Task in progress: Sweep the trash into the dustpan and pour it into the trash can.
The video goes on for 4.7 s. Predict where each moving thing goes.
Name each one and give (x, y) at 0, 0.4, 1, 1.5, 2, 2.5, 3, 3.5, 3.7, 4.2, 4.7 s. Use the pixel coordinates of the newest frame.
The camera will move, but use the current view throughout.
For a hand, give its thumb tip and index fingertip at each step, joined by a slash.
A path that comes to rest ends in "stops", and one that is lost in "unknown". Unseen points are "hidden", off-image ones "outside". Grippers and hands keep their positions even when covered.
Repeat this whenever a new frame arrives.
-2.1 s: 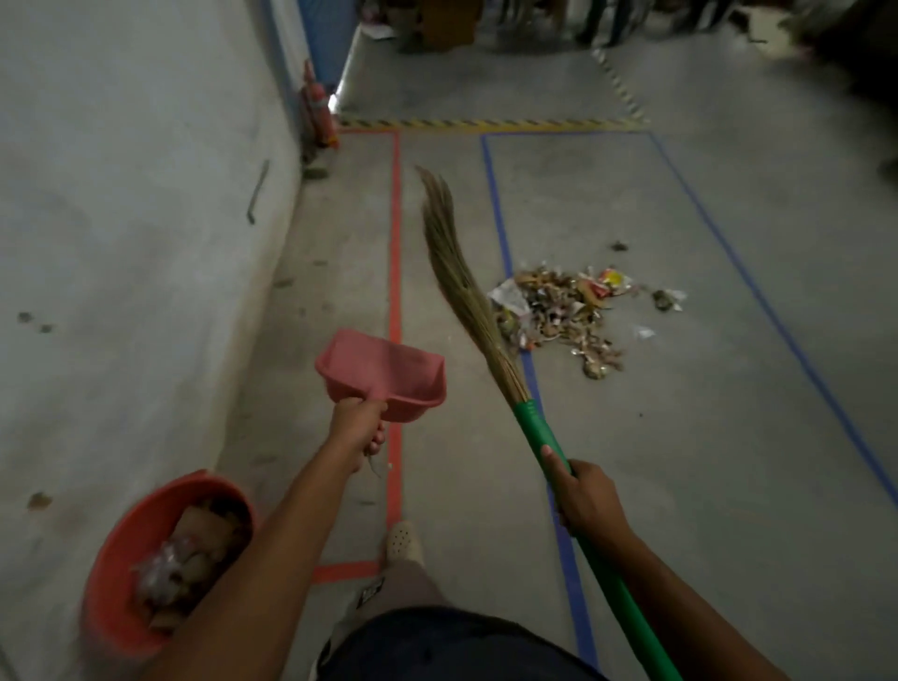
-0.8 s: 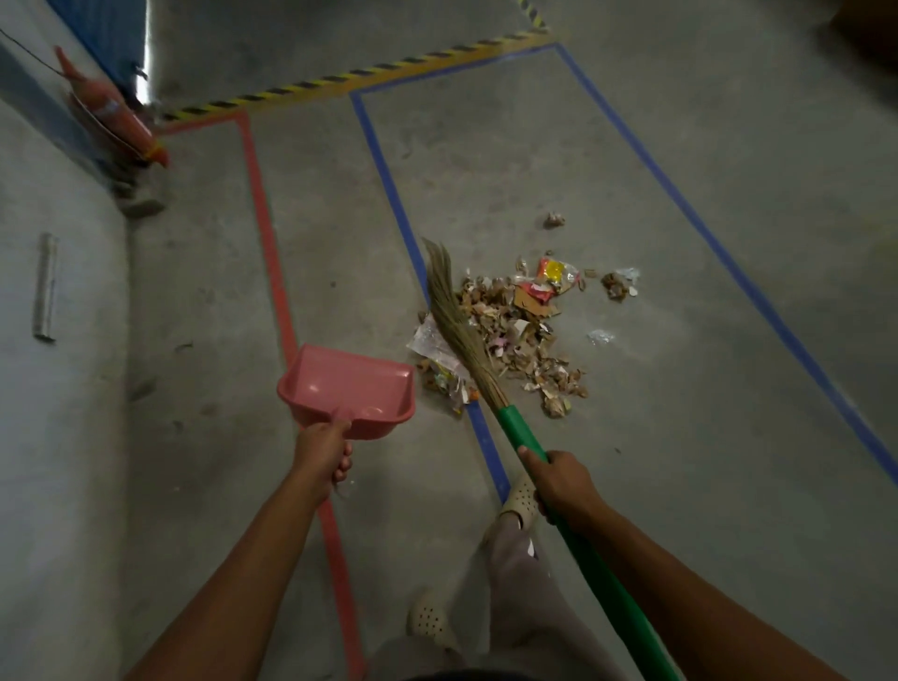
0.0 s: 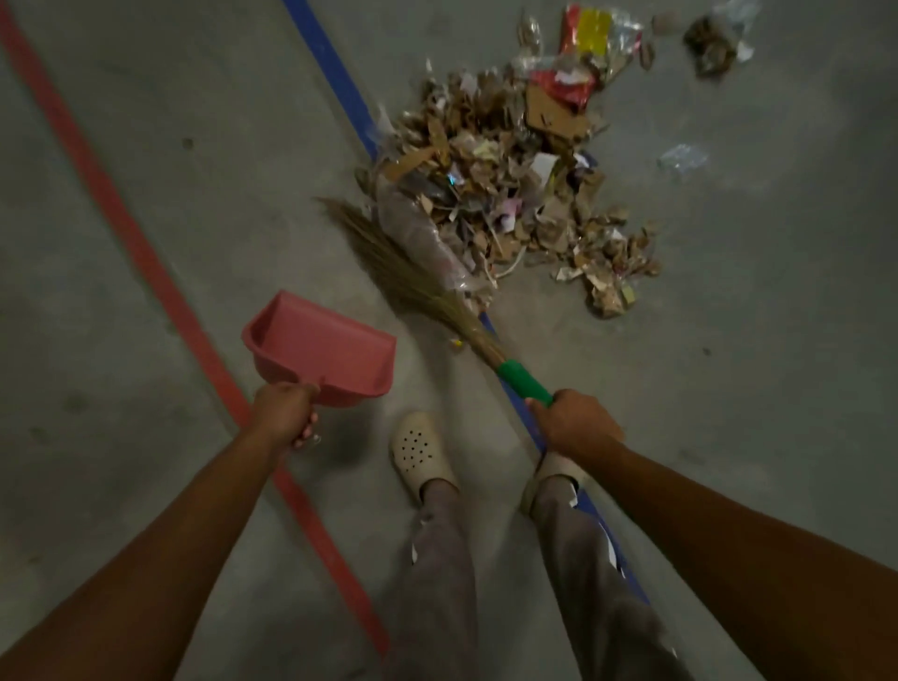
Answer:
pink plastic dustpan: (321, 350) (383, 330) (361, 359) (374, 364) (484, 332) (524, 322) (538, 310) (544, 290) (538, 291) (535, 287) (556, 279)
straw broom with green handle: (508, 368) (638, 361) (522, 408) (613, 381) (714, 410) (757, 331) (677, 357) (642, 310) (654, 341) (622, 330) (656, 354)
pile of cardboard scraps and wrappers: (502, 183) (508, 180) (511, 176) (503, 177) (552, 164) (571, 179) (587, 186) (568, 192) (597, 191) (588, 199) (244, 121)
clear plastic bag: (421, 236) (498, 238) (502, 255) (560, 244) (639, 187) (644, 206) (618, 219) (593, 210) (597, 216) (587, 215) (620, 189)
left hand: (312, 387)/(313, 405) (368, 365)/(364, 381) (349, 390)/(341, 416) (363, 392)/(354, 417) (463, 355)/(450, 383) (505, 339)/(493, 359) (526, 335)/(516, 356) (530, 311)/(522, 332) (519, 317)/(514, 334) (523, 299)/(508, 321) (546, 291)/(527, 336)
right hand: (527, 397)/(551, 418) (668, 393)/(696, 423) (552, 449)/(573, 474) (629, 413)/(652, 445) (748, 472)/(756, 506) (762, 368)/(755, 410) (699, 396)/(703, 429) (652, 337)/(658, 371) (668, 378)/(671, 414) (634, 356)/(644, 387) (678, 392)/(687, 433)

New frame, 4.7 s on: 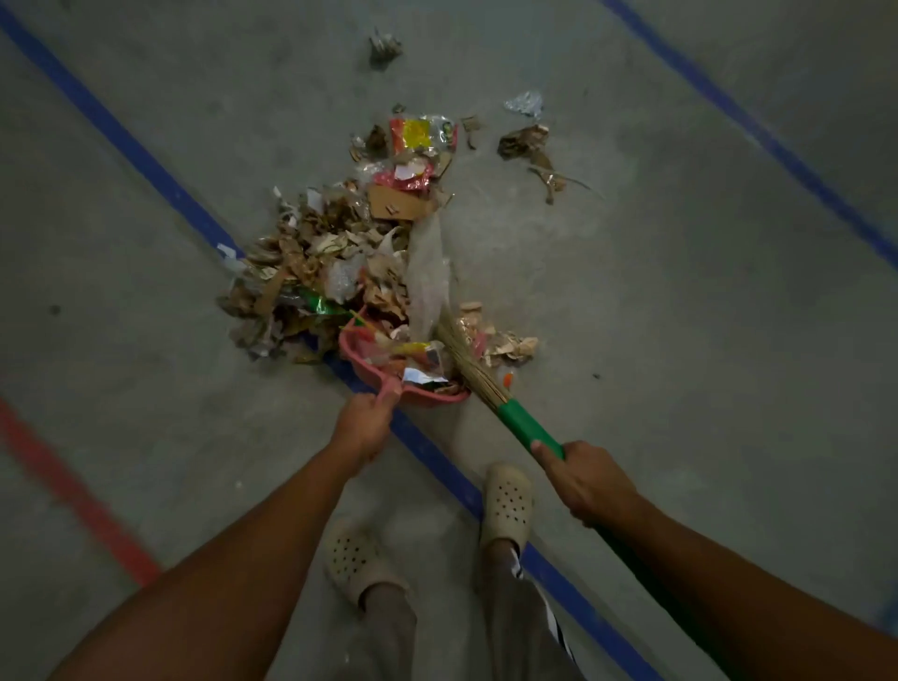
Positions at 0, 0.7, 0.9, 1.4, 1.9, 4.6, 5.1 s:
pink plastic dustpan: (403, 362) outside hidden hidden hidden hidden hidden
straw broom with green handle: (507, 407) outside hidden hidden hidden hidden hidden
clear plastic bag: (428, 274) (175, 12) outside outside hidden outside outside
left hand: (396, 375)/(391, 422) outside unknown
right hand: (532, 439)/(555, 474) outside unknown

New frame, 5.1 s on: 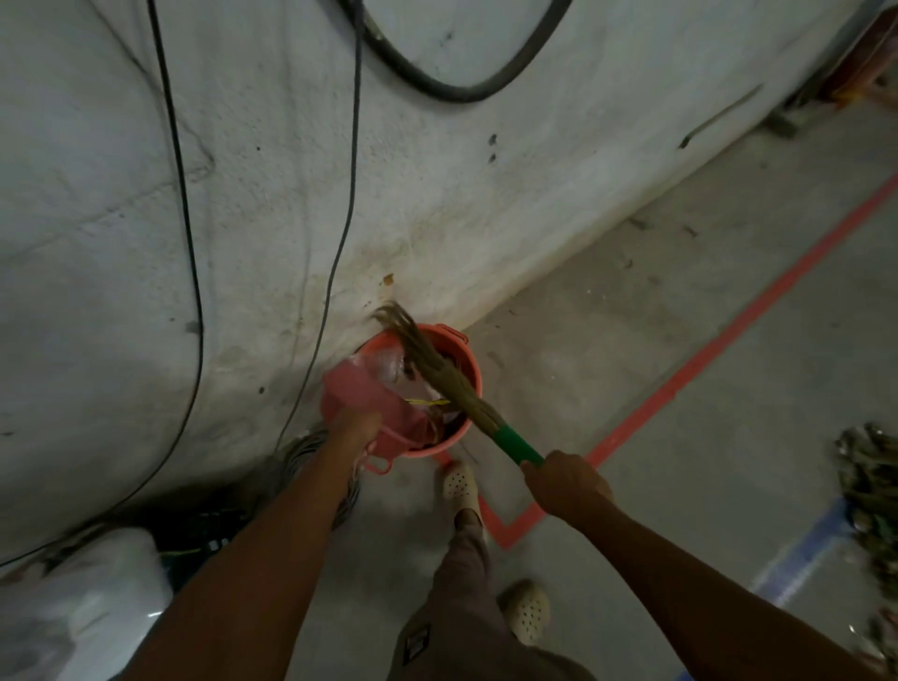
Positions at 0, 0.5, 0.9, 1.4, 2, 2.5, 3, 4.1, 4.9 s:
pink plastic dustpan: hidden (364, 396) (371, 387) (384, 384) (731, 475) outside outside outside outside
straw broom with green handle: (501, 433) (473, 452) (448, 417) (503, 457) outside outside outside outside outside
pile of cardboard scraps and wrappers: (873, 498) (873, 498) (873, 498) (873, 498) (873, 498) (873, 498) (873, 498) (873, 498) outside
right hand: (531, 461)/(546, 483) (496, 476)/(508, 501) (462, 436)/(469, 454) (526, 497)/(540, 532) outside outside outside outside outside

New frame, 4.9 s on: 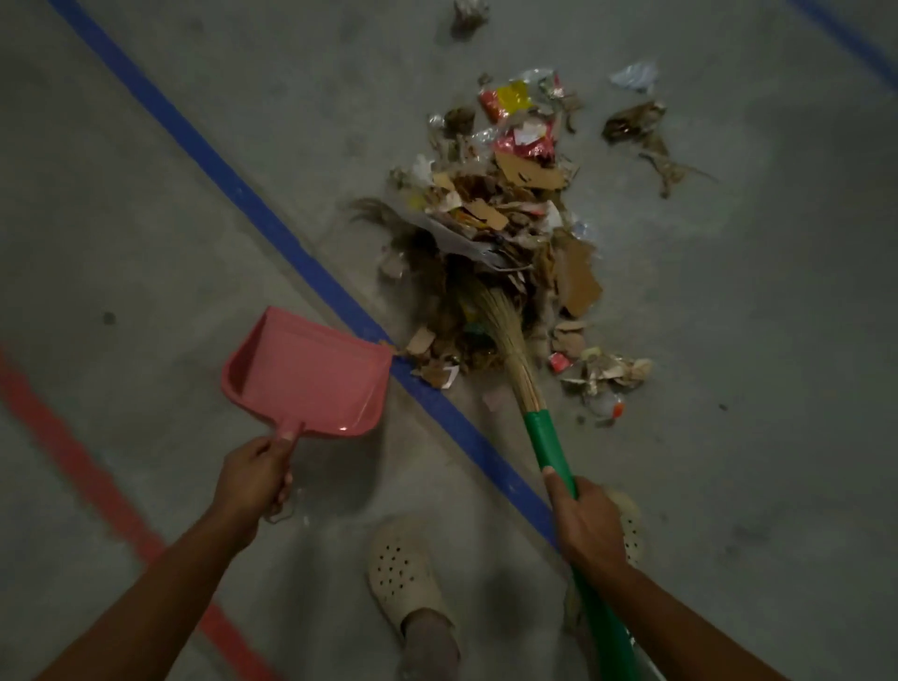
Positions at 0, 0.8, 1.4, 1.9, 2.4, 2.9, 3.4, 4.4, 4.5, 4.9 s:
pink plastic dustpan: (309, 375) (338, 432) (443, 386) (492, 357) (519, 336) (510, 318) (529, 330) hidden hidden hidden
straw broom with green handle: (536, 414) (522, 466) (704, 442) (706, 365) (695, 398) (603, 349) (635, 384) hidden hidden hidden
pile of cardboard scraps and wrappers: (498, 246) (536, 235) (564, 220) (561, 233) (552, 221) (521, 207) (641, 180) stops
left hand: (299, 417)/(290, 459) (310, 496)/(311, 515) (416, 420)/(406, 456) (458, 372)/(434, 399) (502, 349)/(480, 383) (493, 336)/(487, 362) (515, 345)/(499, 389) unknown
right hand: (551, 468)/(554, 507) (561, 505)/(579, 531) (736, 508)/(746, 545) (718, 399)/(718, 442) (712, 447)/(714, 488) (623, 377)/(623, 424) (671, 421)/(675, 462) unknown

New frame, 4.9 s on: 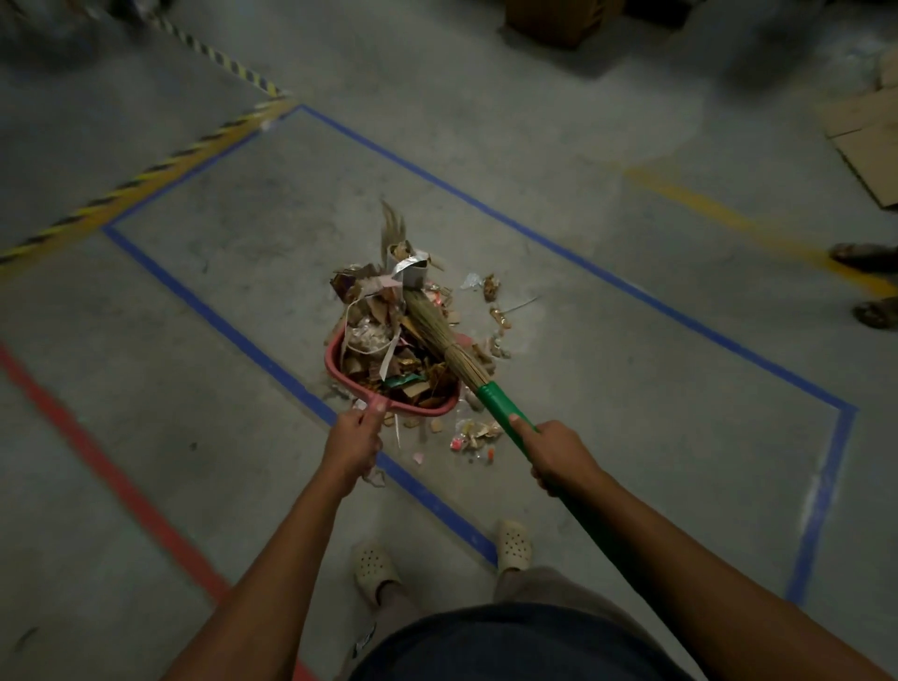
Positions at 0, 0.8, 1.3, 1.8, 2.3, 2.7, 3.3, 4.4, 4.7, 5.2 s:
pink plastic dustpan: (394, 368) (457, 447) (478, 578) outside outside outside hidden outside outside outside
straw broom with green handle: (487, 389) (566, 453) (606, 556) (635, 679) outside outside outside outside outside outside
left hand: (385, 396)/(376, 430) (446, 474)/(443, 519) (472, 620)/(479, 664) outside outside outside unknown
right hand: (513, 415)/(526, 456) (604, 486)/(619, 521) (653, 592)/(673, 630) outside outside outside outside outside outside outside

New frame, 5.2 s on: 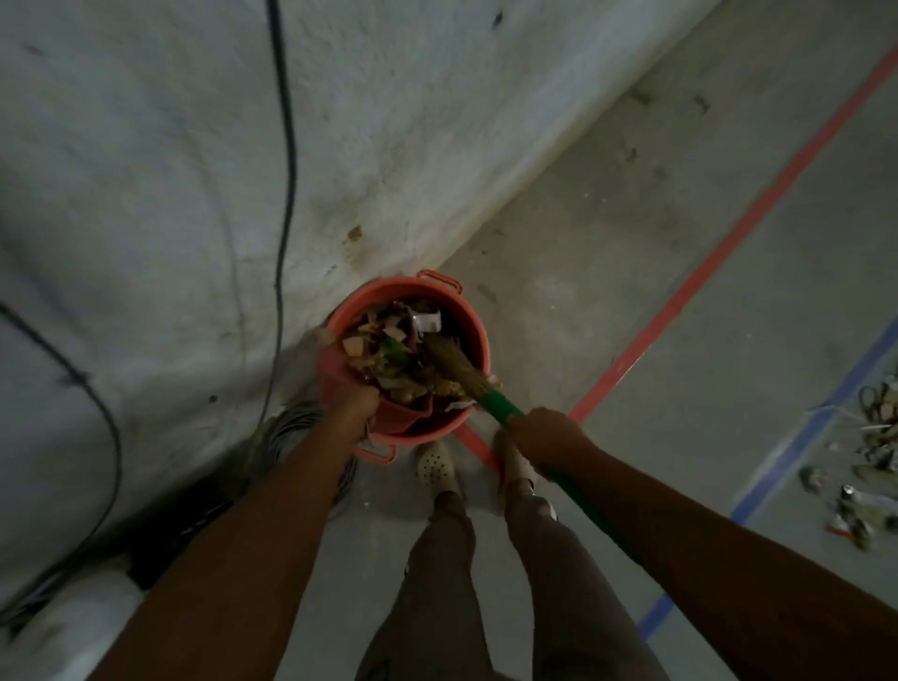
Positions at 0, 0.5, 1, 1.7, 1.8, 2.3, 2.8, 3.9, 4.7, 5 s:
pink plastic dustpan: (372, 390) (352, 428) (402, 480) (392, 498) (390, 501) (523, 493) outside outside (891, 469) outside
straw broom with green handle: (491, 399) (522, 439) (600, 503) (626, 566) (621, 583) (766, 646) outside outside outside outside
pile of cardboard scraps and wrappers: (873, 456) (873, 456) (873, 456) (873, 456) (873, 456) (873, 456) (873, 456) (873, 456) (873, 456) outside
left hand: (376, 394)/(378, 403) (350, 441)/(359, 467) (396, 499)/(404, 529) (397, 536)/(404, 562) (398, 541)/(404, 575) (517, 580)/(504, 592) outside outside (869, 487)/(867, 489) (897, 509)/outside
right hand: (520, 428)/(524, 447) (554, 461)/(565, 494) (648, 517)/(682, 561) (684, 606)/(708, 648) (678, 640)/(699, 664) outside outside outside outside outside

